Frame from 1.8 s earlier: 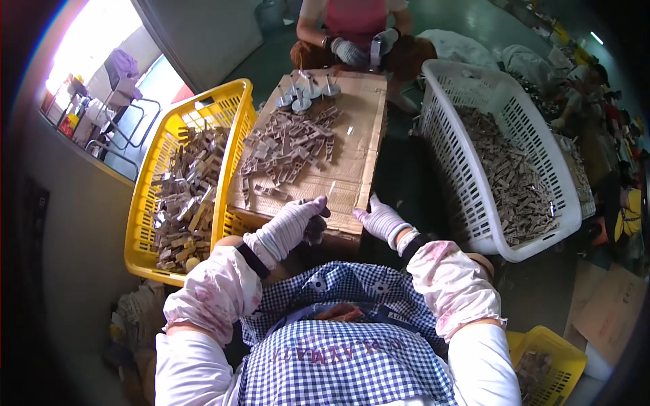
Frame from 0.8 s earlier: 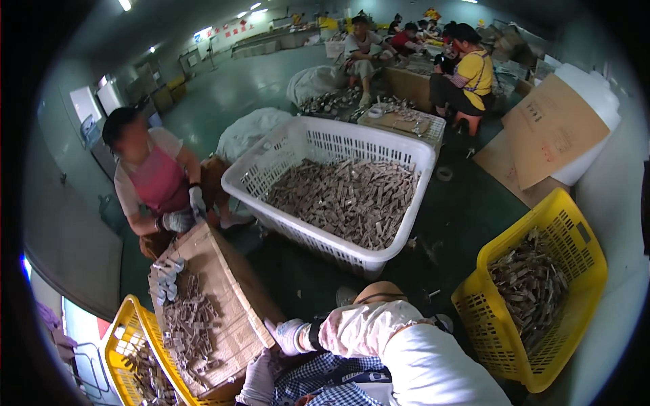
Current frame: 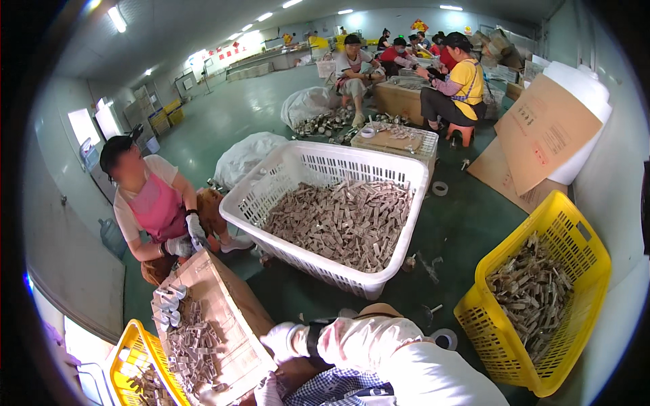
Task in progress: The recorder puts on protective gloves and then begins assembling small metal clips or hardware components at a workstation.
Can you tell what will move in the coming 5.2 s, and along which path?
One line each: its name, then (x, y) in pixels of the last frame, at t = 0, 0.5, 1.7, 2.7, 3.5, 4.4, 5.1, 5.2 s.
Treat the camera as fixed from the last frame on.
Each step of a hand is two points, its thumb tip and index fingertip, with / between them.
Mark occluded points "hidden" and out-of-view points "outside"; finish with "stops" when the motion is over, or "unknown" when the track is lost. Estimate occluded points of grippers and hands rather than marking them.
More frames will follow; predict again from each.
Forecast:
left hand: (272, 375)/(279, 380) (266, 377)/(274, 376) (283, 376)/(289, 375) (286, 374)/(296, 378) (290, 372)/(301, 375) (295, 373)/(307, 376) (288, 368)/(300, 369) (289, 369)/(300, 369)
right hand: (276, 361)/(265, 338) (294, 231)/(302, 217) (344, 197)/(377, 190) (353, 197)/(383, 190) (343, 199)/(373, 190) (225, 335)/(222, 337) (269, 343)/(272, 344) (274, 347)/(275, 345)

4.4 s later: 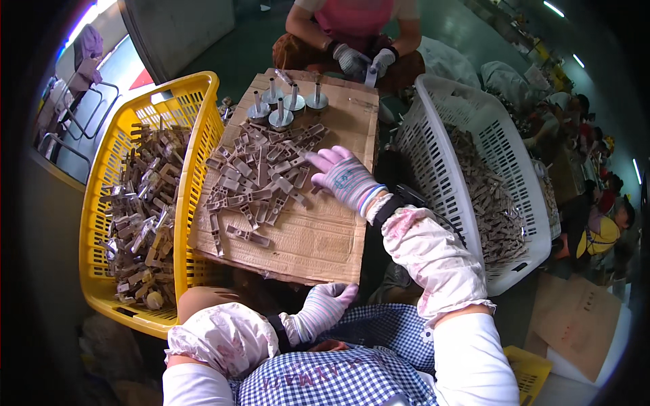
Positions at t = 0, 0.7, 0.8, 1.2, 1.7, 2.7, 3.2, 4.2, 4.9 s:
flat metal clip: hidden hidden hidden hidden hidden hidden (341, 200) (358, 237) (358, 240)
right hand: (323, 184)/(316, 181) (376, 246)/(369, 244) (371, 252)/(368, 247) (369, 255)/(369, 255) (369, 256)/(372, 258) (371, 253)/(372, 257) (336, 205)/(341, 194) (373, 236)/(374, 234) (373, 240)/(374, 238)

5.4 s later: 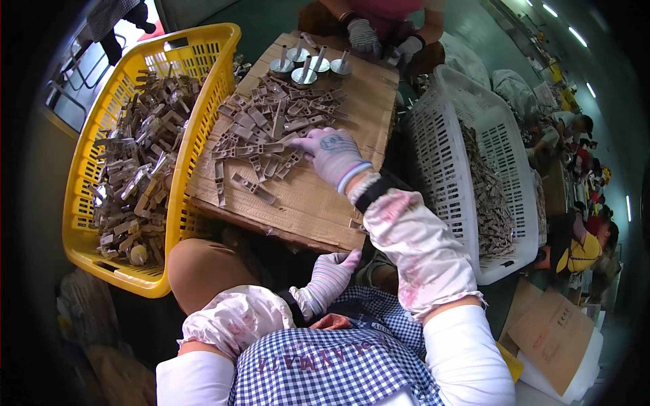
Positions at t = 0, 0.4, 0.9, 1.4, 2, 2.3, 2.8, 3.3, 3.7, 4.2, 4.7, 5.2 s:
flat metal clip: (289, 163) (326, 166) (367, 193) (366, 193) (369, 194) stops
flat metal clip: hidden hidden hidden hidden (314, 137) (316, 157) (394, 146) (375, 177) stops
right hand: (305, 155)/(301, 148) (341, 176)/(344, 164) (379, 195)/(380, 195) (377, 194)/(377, 195) (319, 143)/(324, 129) (314, 172)/(321, 157) (386, 155)/(382, 152) (387, 174)/(385, 175) (384, 175)/(384, 178) (383, 178)/(384, 181) (345, 120)/(349, 119) (351, 132)/(348, 123)

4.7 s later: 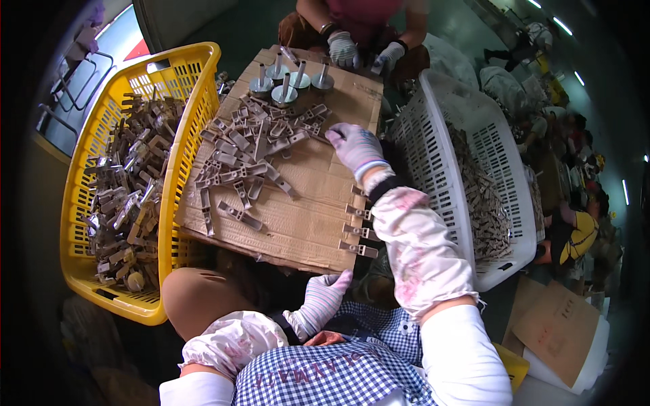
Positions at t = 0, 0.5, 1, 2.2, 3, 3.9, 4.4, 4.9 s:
flat metal clip: (320, 138) (327, 140) (368, 174) hidden (369, 176) stops
flat metal clip: hidden hidden hidden hidden (372, 153) (361, 161) hidden hidden
left hand: (349, 272)/(350, 282) (349, 272)/(350, 282) (348, 271)/(352, 282) (349, 270)/(353, 279) (341, 272)/(347, 280) (343, 274)/(348, 280) (343, 273)/(345, 282) (331, 280)/(328, 279)
right hand: (330, 135)/(335, 133) (338, 147)/(334, 137) (381, 175)/(381, 177) (326, 151)/(321, 141) (388, 146)/(389, 148) (375, 157)/(377, 160) (348, 122)/(358, 109) (315, 88)/(338, 84)

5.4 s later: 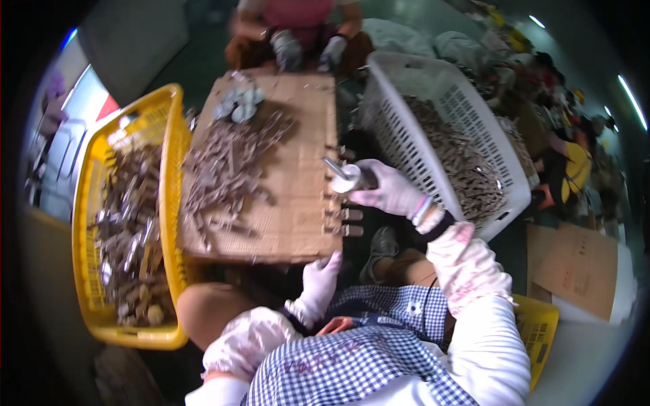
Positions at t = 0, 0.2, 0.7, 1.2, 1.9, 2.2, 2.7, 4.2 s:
round metal hub with shaft: (348, 179) (334, 225) (325, 232) (326, 227) (327, 205) (327, 192) (318, 177) (329, 121)
left hand: (336, 254)/(340, 263) (332, 252)/(339, 261) (332, 246)/(339, 256) (312, 248)/(304, 210) (322, 198)/(309, 205) (321, 189)/(313, 181) (312, 168)/(306, 168) (320, 115)/(316, 122)
right hand: (348, 199)/(351, 171) (342, 238)/(343, 205) (334, 240)/(330, 209) (327, 240)/(326, 208) (330, 230)/(332, 192) (328, 210)/(338, 191) (326, 201)/(329, 172) (329, 139)/(333, 122)

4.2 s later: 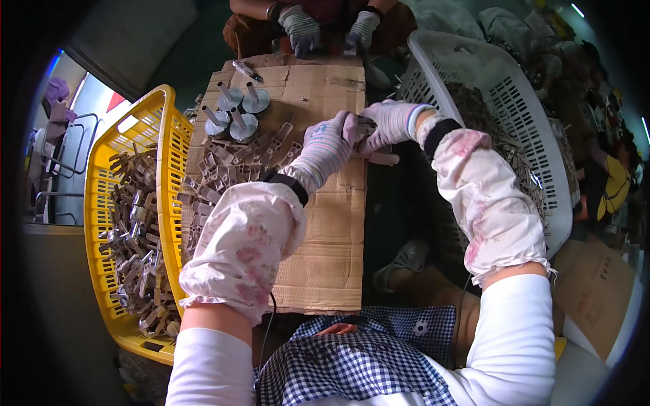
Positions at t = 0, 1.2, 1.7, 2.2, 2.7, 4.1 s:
round metal hub with shaft: (361, 129) (341, 261) (346, 257) (355, 219) (354, 172) (351, 99)
left hand: (348, 116)/(344, 120) (331, 248)/(332, 240) (342, 260)/(336, 238) (351, 217)/(344, 204) (343, 167)/(341, 164) (339, 84)/(337, 85)
right hand: (360, 152)/(366, 124) (352, 286)/(350, 247) (355, 286)/(357, 241) (359, 243)/(371, 217) (355, 190)/(365, 165) (357, 119)/(356, 79)

